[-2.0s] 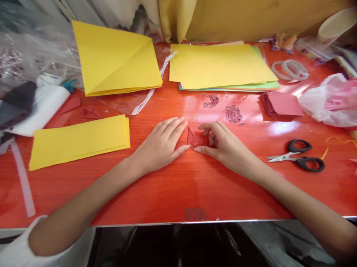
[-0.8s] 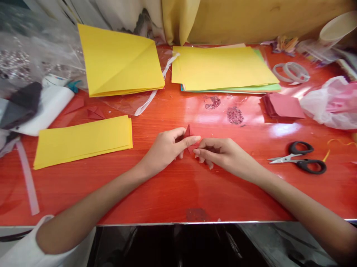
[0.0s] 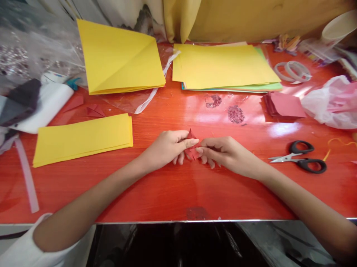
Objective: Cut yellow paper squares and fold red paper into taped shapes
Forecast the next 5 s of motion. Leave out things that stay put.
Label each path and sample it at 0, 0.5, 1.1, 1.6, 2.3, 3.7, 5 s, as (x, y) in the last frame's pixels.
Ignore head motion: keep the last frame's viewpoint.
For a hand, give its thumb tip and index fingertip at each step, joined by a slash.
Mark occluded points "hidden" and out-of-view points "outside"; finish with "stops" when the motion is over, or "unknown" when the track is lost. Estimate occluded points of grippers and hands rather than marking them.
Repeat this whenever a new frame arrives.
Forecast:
red folded paper piece: (192, 146) (193, 137) (195, 138) (196, 141) (193, 138) (194, 140) (193, 143)
left hand: (200, 142)/(195, 151) (199, 139)/(190, 150) (199, 138)/(194, 152) (198, 138)/(190, 152) (192, 140)/(191, 144) (194, 144)/(196, 145) (195, 145)/(195, 149)
right hand: (199, 150)/(202, 161) (195, 148)/(202, 155) (194, 144)/(200, 149) (201, 151)/(199, 155) (208, 144)/(200, 134) (200, 150)/(200, 153) (200, 149)/(195, 135)

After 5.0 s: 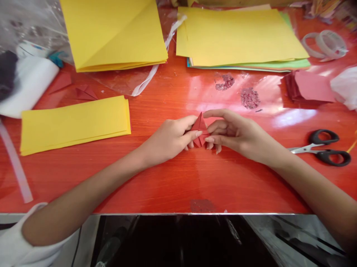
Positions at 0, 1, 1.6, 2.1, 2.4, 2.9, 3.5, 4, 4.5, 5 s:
left hand: (202, 132)/(201, 137) (199, 133)/(201, 135) (199, 132)/(202, 135) (202, 133)/(204, 133) (206, 131)/(204, 130) (210, 127)/(198, 140) (206, 114)/(198, 135) (201, 120)/(192, 135) (202, 129)/(200, 134) (203, 139)/(205, 126)
right hand: (208, 138)/(202, 120) (204, 140)/(201, 119) (209, 136)/(200, 119) (210, 129)/(203, 110) (202, 139)/(211, 149) (207, 131)/(209, 149) (206, 131)/(212, 146) (204, 143)/(201, 142) (207, 127)/(210, 146) (205, 130)/(210, 145)

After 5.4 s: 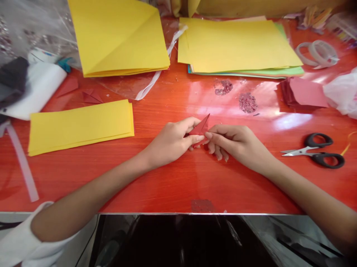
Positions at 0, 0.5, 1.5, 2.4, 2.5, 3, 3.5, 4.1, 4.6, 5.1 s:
red folded paper piece: (201, 129) (204, 126) (204, 132) (203, 131) (201, 132) (200, 133) (202, 130) (208, 130) (203, 132) (191, 139)
left hand: (203, 137)/(201, 136) (202, 127)/(198, 137) (203, 122)/(198, 122) (202, 121)/(200, 120) (202, 122)/(200, 124) (198, 116)/(194, 127) (194, 109)/(198, 121) (199, 125)/(199, 119) (196, 118)/(196, 113) (97, 99)/(85, 94)
right hand: (206, 135)/(211, 149) (205, 136)/(210, 147) (208, 134)/(212, 146) (206, 137)/(203, 138) (204, 141)/(203, 145) (204, 148)/(210, 154) (203, 142)/(208, 146) (203, 145)/(200, 124) (206, 139)/(210, 149) (208, 131)/(202, 127)

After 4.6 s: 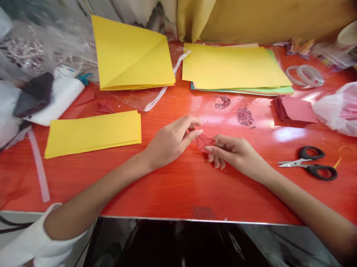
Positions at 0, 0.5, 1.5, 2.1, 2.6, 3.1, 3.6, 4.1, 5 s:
red folded paper piece: (205, 142) (193, 148) (193, 148) (193, 148) (193, 148) (193, 148) (196, 147) (189, 152) (201, 140)
red folded paper piece: (105, 108) (103, 109) (176, 92) (199, 122) (196, 127) (195, 129) (212, 110) (202, 136) (204, 130)
left hand: (198, 129)/(198, 125) (110, 109)/(99, 104) (172, 95)/(165, 102) (200, 131)/(193, 135) (204, 136)/(197, 138) (202, 128)/(195, 136) (194, 148)/(195, 150) (195, 151)/(187, 144) (190, 144)/(204, 137)
right hand: (207, 149)/(211, 157) (209, 141)/(204, 137) (206, 139)/(199, 134) (203, 125)/(203, 133) (199, 133)/(207, 144) (197, 140)/(203, 150) (210, 120)/(215, 134) (203, 143)/(216, 151) (314, 70)/(307, 68)

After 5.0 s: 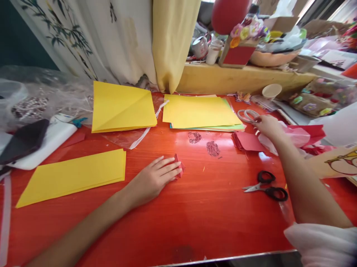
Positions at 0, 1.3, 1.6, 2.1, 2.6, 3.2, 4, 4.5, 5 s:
roll of white tape: (252, 116) (165, 174) (169, 201) (164, 213) (161, 198) hidden hidden hidden (171, 187)
left hand: (170, 177)/(181, 170) (162, 160)/(167, 165) (169, 167)/(171, 157) (175, 186)/(179, 171) (172, 194)/(179, 170) (175, 202)/(186, 196) (175, 201)/(187, 200) (174, 196)/(175, 198) (163, 175)/(164, 158)
right hand: (251, 116)/(248, 114) (196, 164)/(191, 167) (190, 199)/(192, 201) (179, 214)/(185, 209) (188, 181)/(191, 154) (204, 222)/(199, 214) (193, 201)/(187, 203) (189, 194)/(185, 188) (195, 178)/(188, 180)

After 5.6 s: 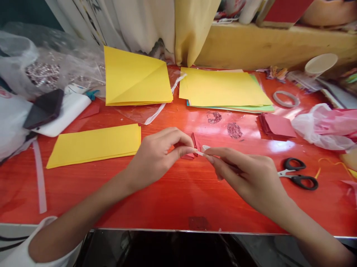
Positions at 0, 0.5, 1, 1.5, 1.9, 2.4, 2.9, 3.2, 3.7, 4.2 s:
roll of white tape: (215, 154) (222, 168) (244, 196) (249, 184) (247, 190) (251, 191) (249, 192) (245, 192) (247, 192) (243, 198)
left hand: (194, 149)/(192, 149) (181, 138)/(177, 144) (180, 142)/(176, 146) (177, 137)/(176, 141) (179, 136)/(179, 140) (182, 137)/(182, 141) (177, 141)/(178, 145) stops
right hand: (213, 158)/(204, 156) (215, 161)/(197, 146) (206, 171)/(218, 184) (207, 161)/(219, 174) (205, 165)/(222, 174) (207, 167)/(223, 177) (206, 165)/(221, 176) (204, 167)/(220, 176) (203, 167)/(222, 174) (201, 169)/(221, 177)

